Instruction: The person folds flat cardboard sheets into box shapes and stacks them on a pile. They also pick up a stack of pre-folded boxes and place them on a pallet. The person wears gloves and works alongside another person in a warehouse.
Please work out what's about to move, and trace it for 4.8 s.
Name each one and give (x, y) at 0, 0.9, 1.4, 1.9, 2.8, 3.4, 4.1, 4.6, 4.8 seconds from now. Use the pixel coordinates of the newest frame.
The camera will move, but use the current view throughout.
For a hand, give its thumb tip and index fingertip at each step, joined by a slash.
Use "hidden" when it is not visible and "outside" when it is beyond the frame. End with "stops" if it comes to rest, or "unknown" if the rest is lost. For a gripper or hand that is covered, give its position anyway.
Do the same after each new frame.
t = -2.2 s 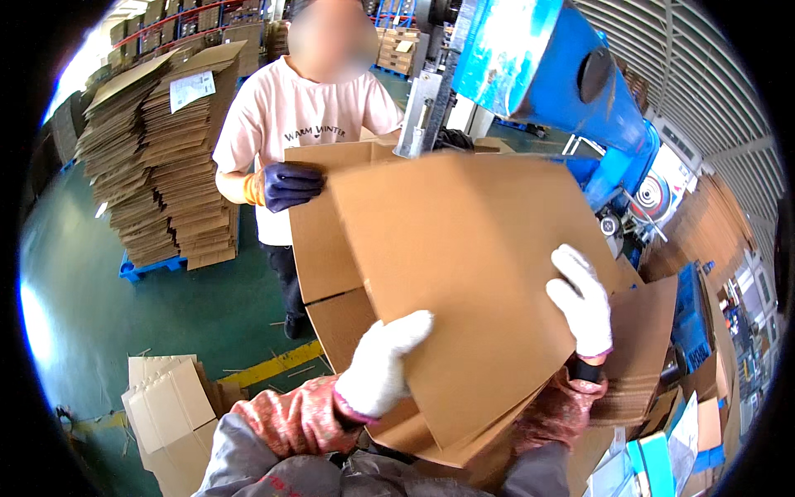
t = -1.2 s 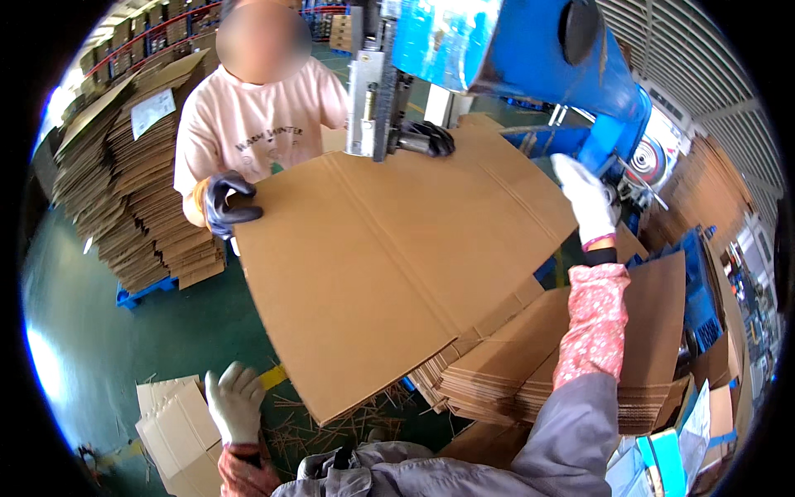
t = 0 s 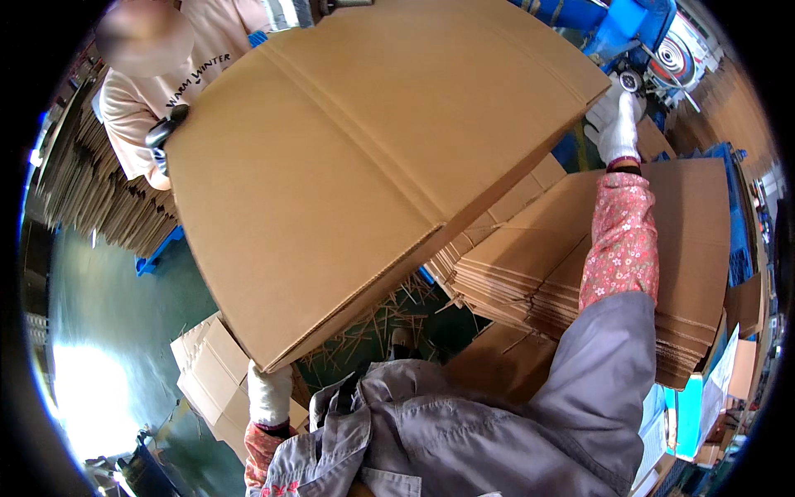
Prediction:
brown cardboard box blank: (373, 174) (374, 140) (361, 145) (295, 203) (193, 391) stops
brown cardboard box blank: hidden hidden hidden hidden (522, 211) (522, 211) (463, 208) (449, 214) (440, 202)
left hand: (251, 359)/(267, 335) (330, 397)/(329, 331) (321, 400)/(320, 333) (280, 411)/(284, 391) (310, 360)/(298, 345) (460, 249)/(459, 231) (391, 287)/(392, 264) (440, 328)/(443, 282) (420, 355)/(424, 294)
right hand: (630, 93)/(595, 94) (619, 101)/(601, 96) (620, 105)/(599, 102) (585, 130)/(558, 116) (389, 367)/(402, 350) (397, 383)/(398, 375) (469, 339)/(485, 326) (439, 319)/(468, 307) (408, 317)/(441, 288)

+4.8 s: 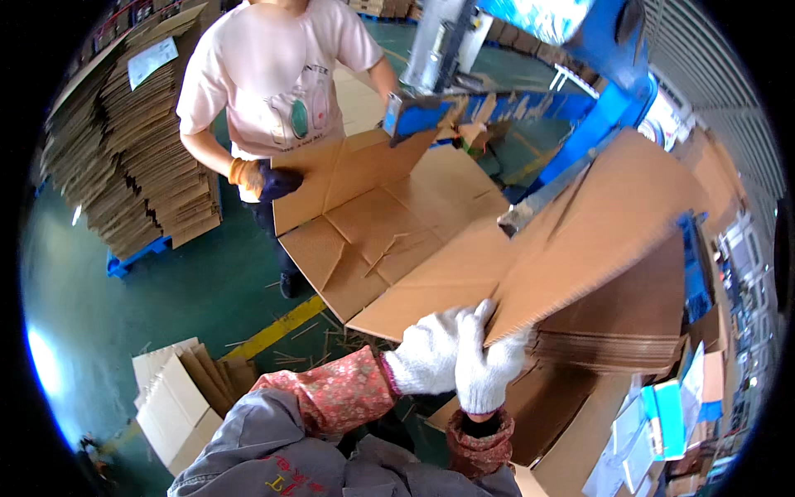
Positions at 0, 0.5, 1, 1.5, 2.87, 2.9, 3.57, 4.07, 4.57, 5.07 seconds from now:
brown cardboard box blank: (460, 248) (448, 216) (472, 251) (484, 242) (438, 199) (438, 199) (407, 193) (245, 333) (179, 463) (198, 428)
thin cardboard scrap strips: (375, 256) (375, 256) (375, 256) (508, 247) hidden hidden hidden hidden hidden hidden
left hand: (480, 356)/(483, 303) (482, 309)/(497, 282) (380, 227)/(387, 213) (498, 259)/(499, 247) (346, 380)/(350, 365) (344, 380)/(348, 360) (331, 433)/(297, 388) (305, 466)/(288, 440) outside (291, 422)/(281, 408)
right hand: (478, 316)/(505, 291) (505, 241)/(516, 198) (533, 175)/(529, 145) (659, 401)/(655, 384) (649, 198)/(647, 183) (646, 196)/(644, 182) (612, 188)/(589, 181) (473, 196)/(492, 166) (304, 440)/(302, 427) (445, 373)/(445, 376)

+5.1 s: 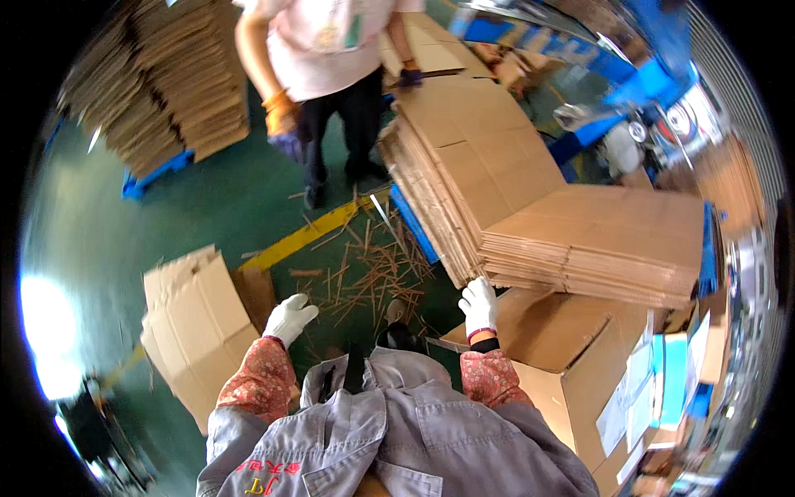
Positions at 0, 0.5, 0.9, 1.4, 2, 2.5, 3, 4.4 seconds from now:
brown cardboard box blank: (534, 193) (572, 196) (548, 164) (540, 142) (525, 98) (526, 96) (499, 97) (477, 110)
left hand: (316, 310)/(306, 297) (525, 247)/(518, 216) (556, 272)/(563, 225) (519, 213)/(523, 186) (530, 163)/(534, 176) (526, 146)/(520, 151) (356, 124)/(396, 126) (367, 185)/(400, 186)
right hand: (480, 280)/(480, 284) (517, 256)/(524, 263) (490, 264)/(496, 258) (572, 189)/(578, 182) (584, 119)/(591, 95) (572, 97)/(576, 77) (570, 59)/(556, 50) (650, 146)/(630, 139)

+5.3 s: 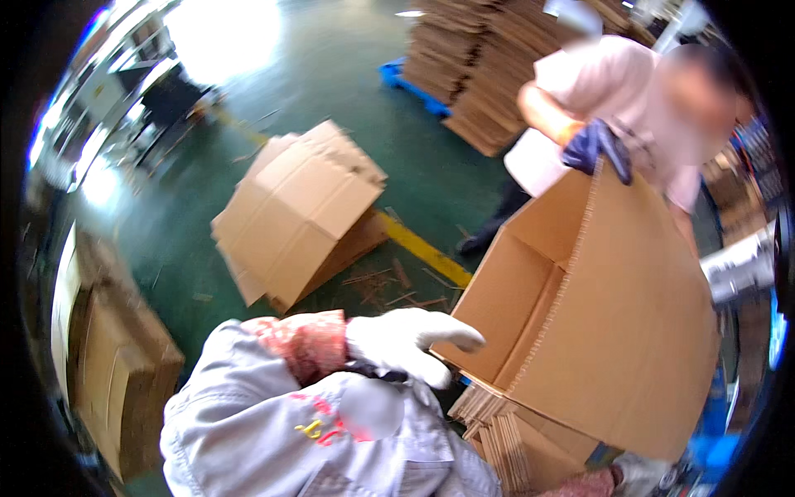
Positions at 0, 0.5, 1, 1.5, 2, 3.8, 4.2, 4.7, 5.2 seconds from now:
brown cardboard box blank: (602, 317) (418, 204) (282, 208) stops
brown cardboard box blank: hidden hidden (573, 445) (588, 461) (603, 469) (610, 378) (588, 404) (600, 387) (626, 350)
left hand: (446, 382)/(475, 338) (254, 182)/(255, 175) (313, 290)/(314, 289) (511, 402)/(519, 386) (514, 489)/(536, 469) (590, 462)/(605, 462) (569, 417)/(584, 410) (534, 407)/(541, 404) (532, 336)/(544, 331)
right hand: (671, 449)/(672, 434) (556, 373)/(559, 358) (455, 380)/(462, 370) (516, 470)/(513, 477) (508, 474)/(510, 477) (664, 424)/(687, 407) (680, 437)/(692, 425) (682, 489)/(695, 474) outside/(696, 486)

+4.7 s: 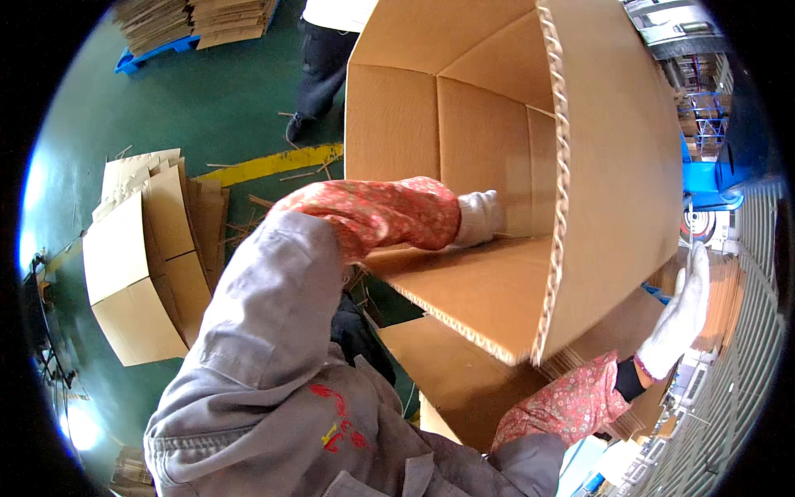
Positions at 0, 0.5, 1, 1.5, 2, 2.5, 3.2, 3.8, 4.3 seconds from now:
brown cardboard box blank: (522, 174) (526, 127) (516, 177) (533, 148) (533, 148) (486, 107) (127, 268) stops
thin cardboard scrap strip: hidden hidden (495, 170) (241, 154) hidden hidden hidden hidden hidden
left hand: (467, 234)/(474, 226) (405, 177)/(415, 162) (490, 188)/(492, 184) (261, 209)/(257, 198) (286, 295)/(276, 265) (303, 398)/(283, 279) (100, 350)/(88, 365) (223, 256)/(218, 239) (353, 257)/(356, 224)
right hand: (696, 277)/(700, 251) (705, 296)/(709, 267) (681, 333)/(681, 300) (674, 333)/(676, 306) (675, 291)/(678, 285) (677, 250)/(667, 224) (238, 296)/(252, 272) (485, 307)/(487, 300) (485, 300)/(488, 296)

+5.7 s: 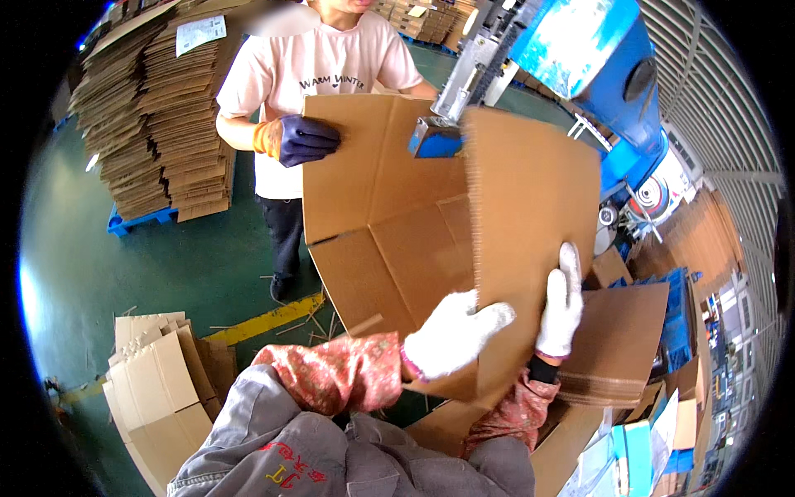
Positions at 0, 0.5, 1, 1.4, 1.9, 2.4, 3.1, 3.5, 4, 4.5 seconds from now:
brown cardboard box blank: (453, 248) (432, 229) (432, 269) (432, 269) (432, 269) (445, 220) (436, 221) (387, 245) (180, 341) (160, 422)
left hand: (506, 316)/(509, 304) (413, 223)/(437, 246) (431, 266)/(431, 259) (410, 281)/(414, 285) (276, 362)/(286, 361) (319, 351)/(332, 345) (264, 361)/(277, 348) (329, 441)/(317, 395) (110, 438)/(101, 434) (221, 438)/(207, 436)
right hand: (552, 276)/(563, 254) (496, 215)/(501, 188) (604, 258)/(603, 235) (622, 297)/(622, 271) (620, 231)/(619, 218) (624, 235)/(611, 230) (605, 240)/(584, 230) (571, 241)/(545, 226) (318, 360)/(325, 356) (376, 386)/(374, 386)

